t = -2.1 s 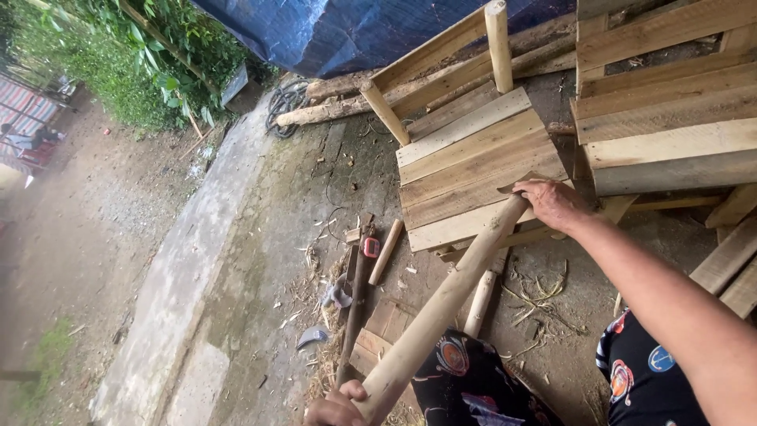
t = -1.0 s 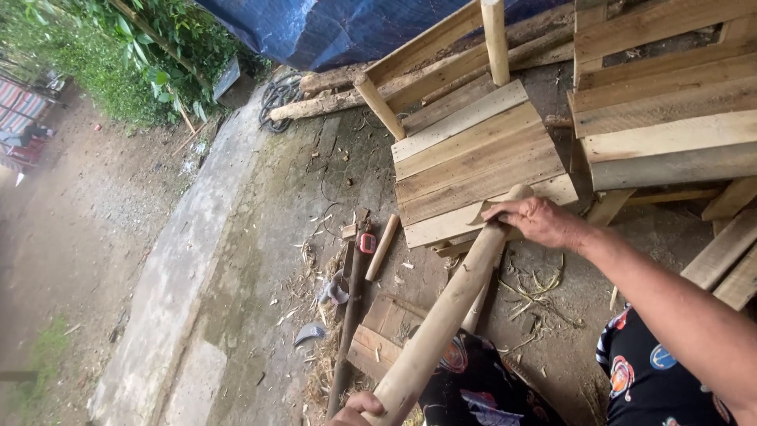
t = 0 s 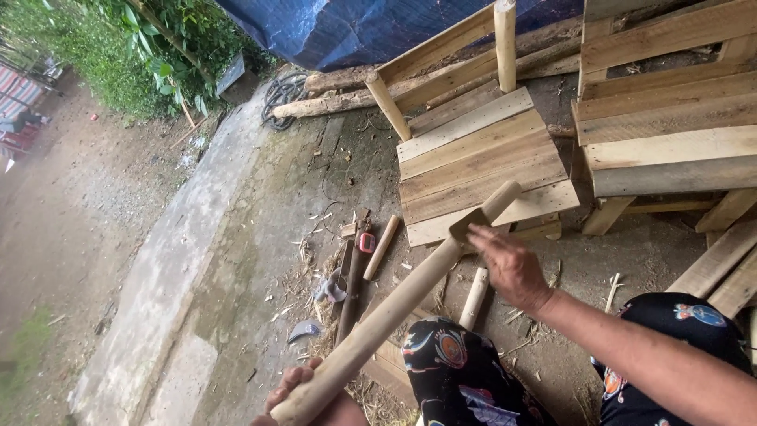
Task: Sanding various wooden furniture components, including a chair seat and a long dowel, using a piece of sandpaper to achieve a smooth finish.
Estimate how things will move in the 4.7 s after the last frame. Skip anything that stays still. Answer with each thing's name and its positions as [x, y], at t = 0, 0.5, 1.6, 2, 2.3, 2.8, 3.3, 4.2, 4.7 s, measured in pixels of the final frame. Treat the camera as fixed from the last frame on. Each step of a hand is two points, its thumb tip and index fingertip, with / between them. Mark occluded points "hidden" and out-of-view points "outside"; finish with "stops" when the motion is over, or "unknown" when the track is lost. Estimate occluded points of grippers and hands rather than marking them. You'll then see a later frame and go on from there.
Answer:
long pale wooden dowel: [400, 303] [390, 311] [391, 300] [390, 302] [395, 292] [385, 301] [387, 294] [391, 298] [386, 294]
brown piece of sandpaper: [470, 226] [490, 189] [491, 180] [442, 231] [389, 330] [451, 217] [449, 217] [446, 216] [463, 204]
left hand: [252, 419]/[276, 400] [258, 409]/[273, 382] [254, 409]/[265, 404] [254, 421]/[273, 409] [256, 423]/[271, 407] [264, 416]/[252, 397] [267, 414]/[263, 394] [271, 419]/[267, 405] [261, 419]/[267, 394]
right hand: [485, 243]/[471, 235] [499, 199]/[489, 193] [498, 190]/[489, 195] [454, 243]/[440, 241] [410, 340]/[390, 338] [463, 232]/[447, 227] [461, 233]/[448, 225] [461, 228]/[443, 222] [483, 211]/[466, 198]

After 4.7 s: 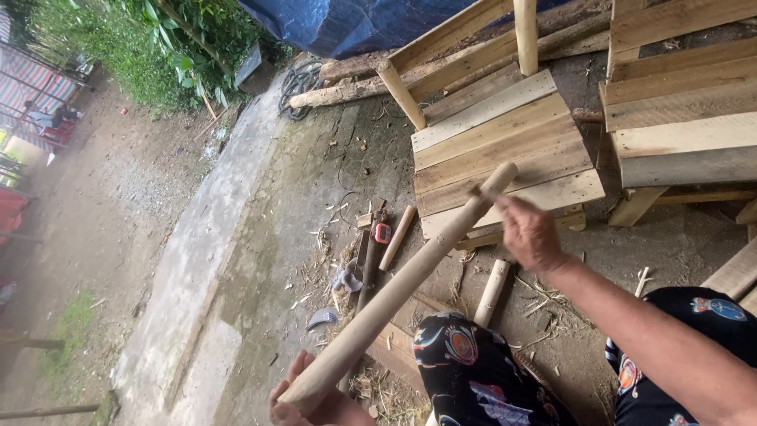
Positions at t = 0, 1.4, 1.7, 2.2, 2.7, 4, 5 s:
long pale wooden dowel: [402, 286] [398, 288] [399, 284] [403, 279] [401, 288] [407, 291] [484, 293]
brown piece of sandpaper: [483, 194] [501, 171] [511, 167] [464, 223] [365, 350] [423, 269] [500, 333]
left hand: [277, 408]/[283, 383] [275, 400]/[293, 371] [270, 396]/[278, 375] [303, 393]/[286, 373] [299, 412]/[301, 373] [316, 400]/[331, 381] [449, 408]/[447, 417]
right hand: [504, 202]/[487, 188] [505, 176]/[496, 174] [513, 177]/[500, 171] [476, 241]/[464, 231] [380, 378]/[362, 372] [434, 294]/[412, 290] [514, 310]/[483, 287]

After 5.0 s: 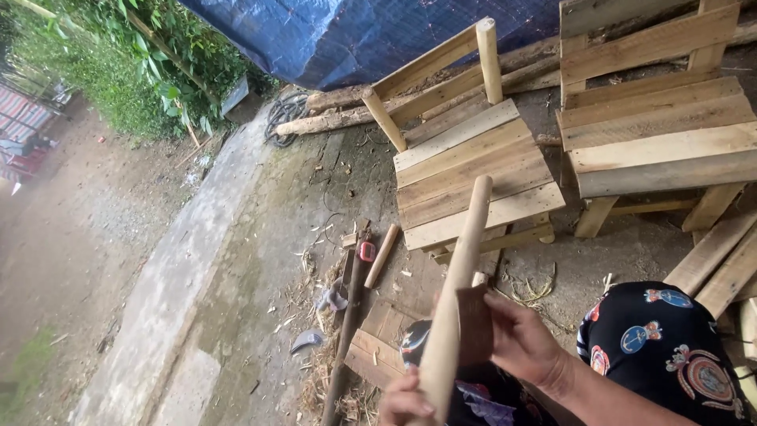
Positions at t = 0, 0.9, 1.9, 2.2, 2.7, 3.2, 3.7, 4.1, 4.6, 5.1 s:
long pale wooden dowel: [458, 290] [506, 200] [504, 267] [500, 281] [497, 298] [472, 297] [483, 302] [496, 294] [518, 311] [523, 326]
brown piece of sandpaper: [473, 324] [505, 306] [535, 242] [495, 260] [508, 284] [496, 285] [505, 288] [514, 276] [526, 288] [526, 293]
left hand: [431, 402]/[429, 410] [447, 326]/[420, 253] [512, 256]/[488, 227] [479, 260]/[479, 239] [481, 286]/[464, 247] [450, 285]/[439, 248] [462, 284]/[444, 241] [488, 285]/[469, 233] [510, 299]/[496, 254] [519, 308]/[504, 262]
right hand: [484, 301]/[457, 284] [500, 298]/[488, 300] [549, 264]/[536, 240] [507, 288]/[494, 256] [514, 299]/[492, 275] [508, 296]/[491, 278] [509, 296]/[493, 277] [523, 290]/[501, 273] [535, 299]/[510, 285] [538, 298]/[524, 287]

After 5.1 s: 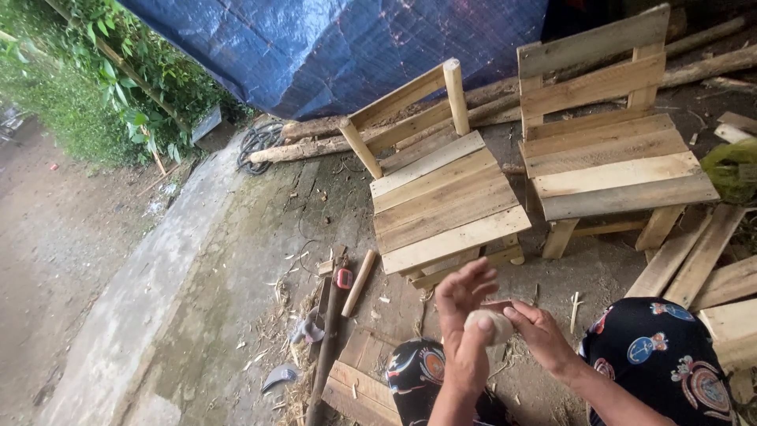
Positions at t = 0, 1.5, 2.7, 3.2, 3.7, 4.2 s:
long pale wooden dowel: [494, 328] [476, 308] [493, 284] [507, 277] hidden hidden
brown piece of sandpaper: [497, 306] [491, 277] [550, 311] [538, 287] [509, 261] [518, 263]
left hand: [490, 312]/[476, 272] [447, 299]/[485, 299] [460, 258]/[491, 254] [475, 254]/[498, 249] [500, 284]/[511, 268] [464, 259]/[498, 261]
right hand: [507, 311]/[494, 301] [495, 319]/[475, 304] [545, 339]/[527, 325] [536, 336]/[504, 313] [515, 302]/[484, 282] [516, 291]/[495, 277]

